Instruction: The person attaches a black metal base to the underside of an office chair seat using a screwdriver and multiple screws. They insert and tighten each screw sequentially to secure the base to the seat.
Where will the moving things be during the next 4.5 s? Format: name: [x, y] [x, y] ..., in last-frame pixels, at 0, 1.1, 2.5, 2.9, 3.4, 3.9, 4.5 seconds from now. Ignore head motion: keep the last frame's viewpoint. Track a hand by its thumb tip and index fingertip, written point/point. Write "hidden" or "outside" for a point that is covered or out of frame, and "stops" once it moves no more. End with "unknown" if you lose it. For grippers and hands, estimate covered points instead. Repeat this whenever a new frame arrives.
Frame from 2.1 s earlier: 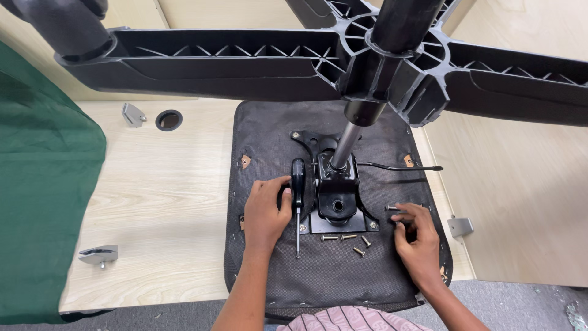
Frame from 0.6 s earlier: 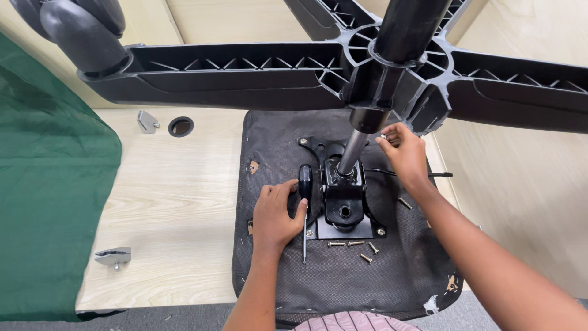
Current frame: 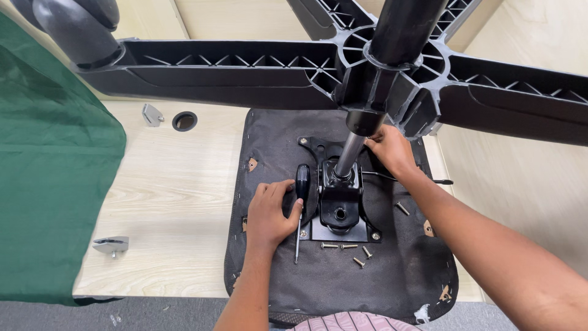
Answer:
black-handled screwdriver: [300, 208] [300, 208] [300, 208] [300, 208] [300, 208] [300, 208] [298, 195]
left hand: [300, 201]/[292, 182] [298, 200]/[292, 184] [300, 201]/[291, 182] [300, 201]/[291, 183] [299, 202]/[290, 183] [304, 202]/[291, 191] [306, 193]/[293, 196]
right hand: [365, 140]/[369, 136] [367, 143]/[371, 140] [370, 147]/[369, 144] [369, 138]/[367, 141] [366, 140]/[366, 143] [371, 134]/[372, 133] [362, 155]/[362, 162]

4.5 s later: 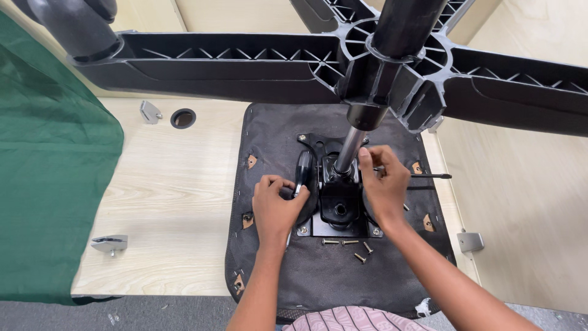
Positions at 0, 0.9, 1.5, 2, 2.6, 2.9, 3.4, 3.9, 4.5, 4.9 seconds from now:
black-handled screwdriver: [298, 191] [416, 167] [421, 138] [425, 135] [422, 128] [414, 128] [414, 128] [414, 129] [405, 128] [391, 123]
left hand: [306, 189]/[293, 192] [326, 213]/[303, 185] [329, 220]/[311, 191] stops
right hand: [363, 151]/[362, 158] [434, 141]/[418, 158] [437, 122]/[422, 131] [427, 123]/[422, 130] [426, 116]/[423, 120] [411, 119]/[415, 121] [412, 121]/[417, 121] [415, 121]/[423, 122] [409, 119]/[415, 120] [390, 116]/[395, 114]

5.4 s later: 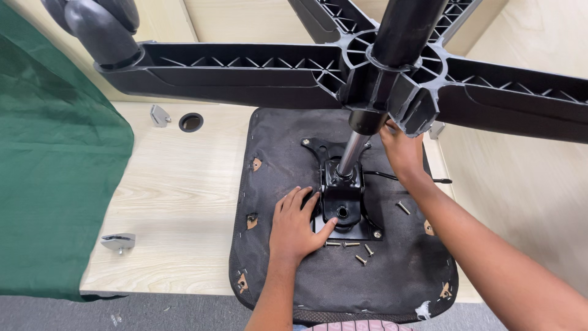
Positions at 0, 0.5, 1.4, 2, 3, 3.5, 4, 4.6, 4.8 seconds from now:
right hand: [378, 123]/[381, 123] [388, 118]/[385, 121] [397, 117]/[411, 112] [406, 122]/[406, 131] [402, 117]/[404, 114] [396, 112]/[405, 107] [396, 116]/[407, 116] [394, 114]/[400, 117] [398, 118]/[404, 116]

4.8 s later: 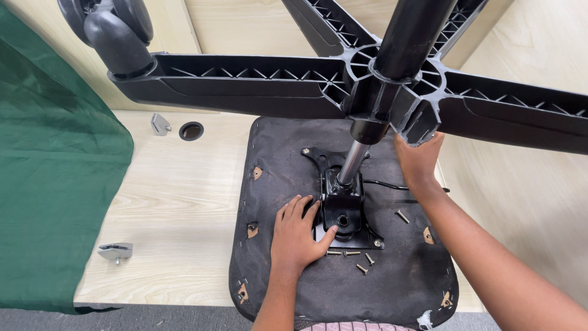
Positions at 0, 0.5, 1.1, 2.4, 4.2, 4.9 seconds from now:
right hand: [397, 127]/[403, 125] [394, 129]/[403, 123] [392, 125]/[402, 122] [385, 120]/[397, 111] [392, 119]/[395, 114] [392, 120]/[399, 117]

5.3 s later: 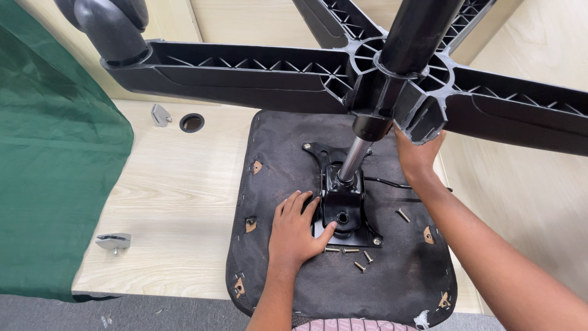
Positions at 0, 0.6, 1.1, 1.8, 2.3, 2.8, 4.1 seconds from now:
right hand: [395, 116]/[404, 112] [396, 119]/[407, 114] [398, 123]/[405, 121] [399, 128]/[417, 116] [401, 124]/[414, 109] [393, 120]/[404, 110] [392, 120]/[396, 119]

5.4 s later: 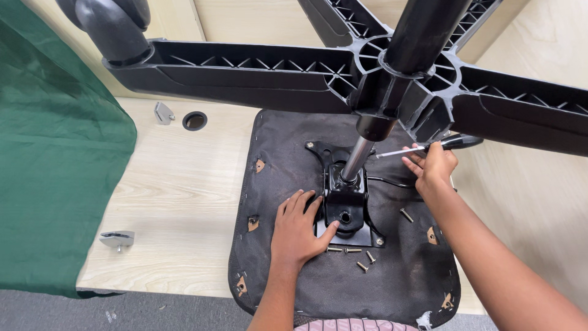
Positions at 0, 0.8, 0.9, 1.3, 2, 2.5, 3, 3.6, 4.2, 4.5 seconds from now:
black-handled screwdriver: [431, 147] [393, 190] [389, 198] [392, 207] [389, 208] [385, 212] [380, 201] [304, 170] [287, 150] [287, 148]
silver screw: hidden hidden hidden hidden [288, 232] [256, 180] [255, 161] [258, 159] stops
left hand: [334, 222]/[317, 198] [306, 217]/[307, 212] [307, 218]/[307, 211] [294, 226]/[292, 213] [291, 231]/[283, 231] [259, 184]/[257, 181] [259, 162]/[257, 161] stops
right hand: [435, 134]/[427, 145] [382, 173]/[384, 193] [377, 180]/[384, 202] [379, 188]/[388, 208] [375, 192]/[383, 211] [370, 198]/[379, 217] [372, 194]/[378, 216] [286, 178]/[298, 164] [287, 155]/[291, 146] [287, 151]/[291, 144]

